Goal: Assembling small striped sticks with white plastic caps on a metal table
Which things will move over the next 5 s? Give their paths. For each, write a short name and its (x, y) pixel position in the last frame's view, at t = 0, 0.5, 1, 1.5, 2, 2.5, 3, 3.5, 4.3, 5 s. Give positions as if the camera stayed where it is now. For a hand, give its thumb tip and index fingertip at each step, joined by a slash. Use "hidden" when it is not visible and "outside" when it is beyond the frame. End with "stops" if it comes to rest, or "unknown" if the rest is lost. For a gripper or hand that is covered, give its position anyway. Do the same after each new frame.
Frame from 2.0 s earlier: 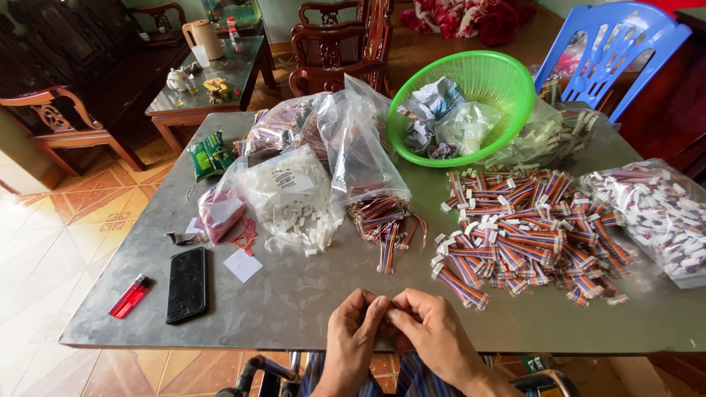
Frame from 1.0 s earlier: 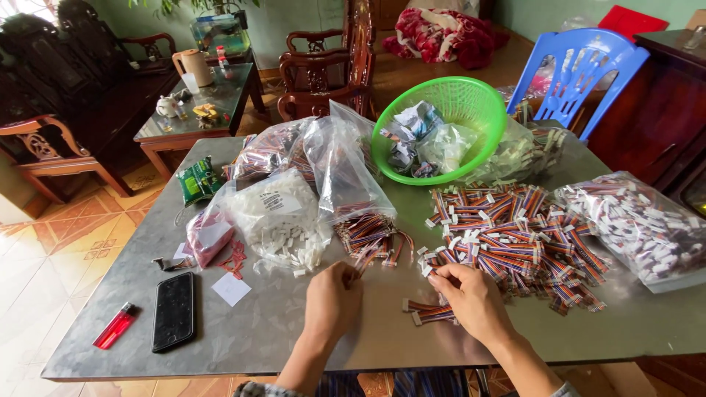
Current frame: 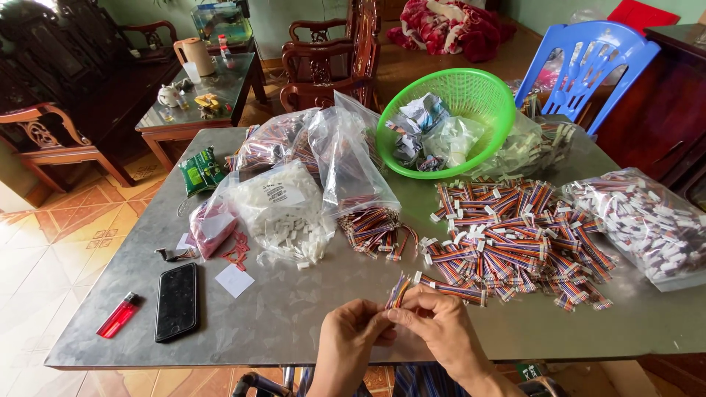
striped ribbon cable with white cap: (396, 298) (397, 307) (395, 312) (400, 313) (396, 312) (389, 330) (386, 352) (385, 344) (387, 312) (389, 320)
left hand: (393, 311)/(393, 318) (391, 330)/(393, 339) (392, 338)/(389, 347) (399, 333)/(402, 349) (395, 336)/(394, 352) (387, 323)/(380, 314) (392, 336)/(384, 338) (389, 316)/(388, 327) (388, 335)/(388, 342) (392, 349)/(388, 357)
right hand: (388, 314)/(390, 318) (391, 311)/(390, 319) (389, 313)/(397, 326) (396, 308)/(399, 320) (386, 319)/(387, 327) (379, 326)/(391, 338) (371, 353)/(375, 356) (377, 341)/(379, 338) (380, 325)/(380, 335) (381, 330)/(383, 336)

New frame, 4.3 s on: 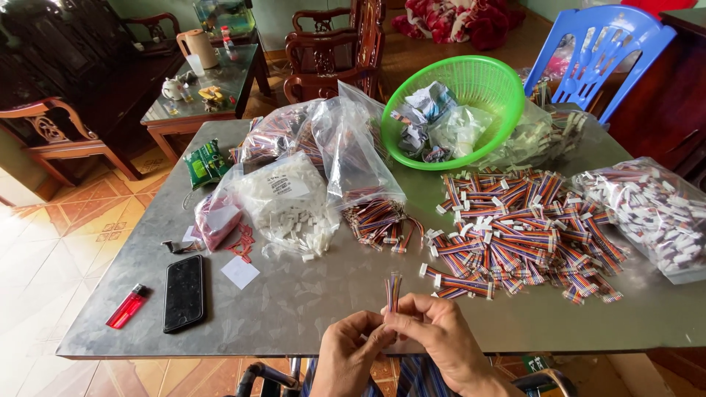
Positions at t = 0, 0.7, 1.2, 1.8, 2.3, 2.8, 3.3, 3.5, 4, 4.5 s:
striped ribbon cable with white cap: (393, 303) (394, 311) (396, 327) (394, 347) (395, 346) (396, 348) (398, 355) (401, 341) (403, 349) (406, 344)
left hand: (394, 326)/(394, 333) (398, 340)/(394, 348) (395, 358)/(393, 361) (391, 317)/(387, 321) (396, 315)/(389, 324) (393, 318)/(386, 325) (399, 323)/(388, 328) (393, 309)/(389, 314) (398, 318)/(389, 323) (395, 312)/(385, 318)
right hand: (385, 317)/(385, 326) (386, 322)/(389, 327) (389, 317)/(393, 325) (383, 324)/(396, 340) (383, 322)/(390, 336) (386, 323)/(391, 336) (382, 333)/(397, 344) (387, 318)/(388, 327) (386, 324)/(393, 343) (394, 322)/(401, 337)

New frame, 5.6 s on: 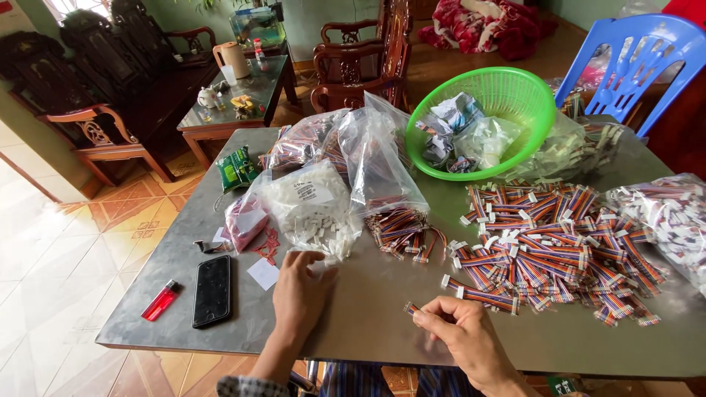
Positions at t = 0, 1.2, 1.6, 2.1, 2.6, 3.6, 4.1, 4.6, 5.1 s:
striped ribbon cable with white cap: (424, 320) (437, 323) (431, 326) (432, 328) (432, 330) (434, 330) (432, 326) (431, 320) (431, 320)
left hand: (335, 269)/(324, 261) (398, 311)/(401, 311) (397, 310)/(404, 305) (399, 313)/(405, 309) (402, 315)/(410, 314) (404, 326)/(408, 319) (407, 321)/(412, 318) (403, 319)/(407, 313) (402, 319)/(409, 312)
right hand: (415, 315)/(421, 332) (420, 320)/(419, 332) (414, 324)/(413, 333) (415, 325)/(417, 333) (416, 327)/(423, 346) (416, 327)/(421, 341) (414, 321)/(417, 332) stops

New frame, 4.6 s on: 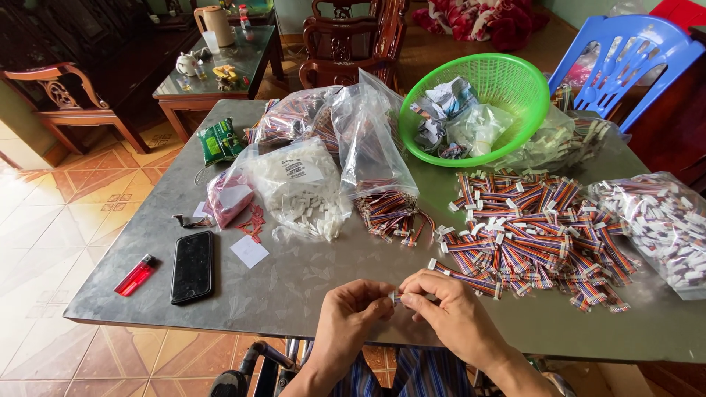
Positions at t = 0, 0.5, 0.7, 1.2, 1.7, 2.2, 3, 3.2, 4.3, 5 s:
striped ribbon cable with white cap: (419, 301) (419, 301) (419, 302) (415, 302) (416, 304) (415, 305) (403, 301) (403, 300) (405, 302) (456, 278)
small white plastic cap: (395, 298) (395, 297) (395, 297) (392, 299) (394, 301) (391, 300) (389, 293) hidden hidden (434, 265)
left hand: (391, 300)/(395, 294) (390, 300)/(397, 293) (392, 298)/(396, 293) (391, 299)/(393, 293) (392, 300)/(395, 296) (387, 300)/(393, 295) (382, 283)/(387, 301) (384, 284)/(386, 304) (384, 283)/(381, 305) (369, 233)/(374, 214)
right hand: (403, 297)/(404, 312) (404, 300)/(402, 312) (401, 300)/(404, 313) (397, 304)/(401, 315) (402, 299)/(403, 308) (400, 298)/(402, 312) (395, 294)/(395, 309) (393, 294)/(392, 308) (391, 302)/(394, 313) (437, 271)/(440, 286)

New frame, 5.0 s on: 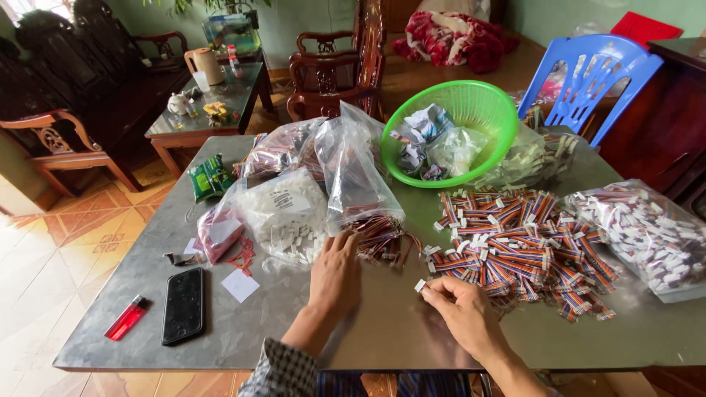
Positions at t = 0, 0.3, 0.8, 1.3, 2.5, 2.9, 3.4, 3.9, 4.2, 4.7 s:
striped ribbon cable with white cap: (441, 298) (448, 298) (438, 318) (412, 347) (412, 327) (455, 265) (500, 305) stops
striped ribbon cable: hidden hidden (365, 288) (384, 317) (377, 306) (368, 300) (400, 322) (392, 320) (394, 329) (388, 362)
small white plastic cap: (420, 286) (427, 286) (415, 294) (387, 323) (392, 315) hidden hidden hidden hidden hidden
left hand: (355, 258)/(359, 239) (358, 253)/(358, 264) (365, 305)/(363, 302) (383, 321)/(384, 337) (378, 321)/(381, 331) (373, 327)/(358, 322) (393, 347)/(385, 341) (389, 342)/(391, 348) (391, 350)/(393, 358) (386, 330)/(379, 333)
right hand: (424, 292)/(428, 307) (432, 292)/(441, 309) (423, 304)/(424, 317) (396, 327)/(397, 343) (399, 326)/(403, 337) (450, 283)/(457, 263) (389, 319)/(388, 324) (387, 325)/(386, 332) (386, 323)/(389, 333) (380, 341)/(386, 355)

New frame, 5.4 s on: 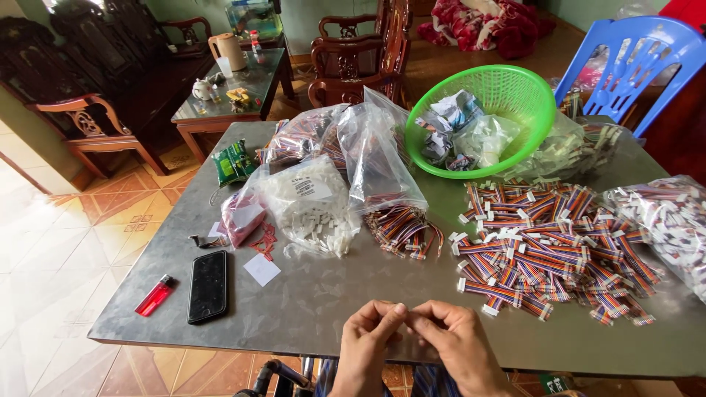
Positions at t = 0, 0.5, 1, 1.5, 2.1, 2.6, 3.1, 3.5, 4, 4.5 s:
striped ribbon cable: (413, 326) (424, 312) (425, 315) (435, 308) (430, 318) (431, 320) stops
handful of white plastic caps: (331, 243) (334, 247) (343, 266) (336, 269) stops
left hand: (402, 307)/(400, 321) (353, 259)/(350, 254) (360, 269)/(356, 260) (385, 290)/(384, 285) (398, 301)/(403, 297) (402, 306)/(409, 304) (405, 319)/(410, 309) stops
right hand: (406, 317)/(403, 327) (419, 309)/(422, 322) (417, 312)/(420, 326) (425, 305)/(430, 320) (415, 314)/(412, 323) (417, 317)/(423, 332) (419, 319)/(423, 339) (419, 322)/(424, 337) (417, 320)/(422, 337) (418, 329)/(423, 340)

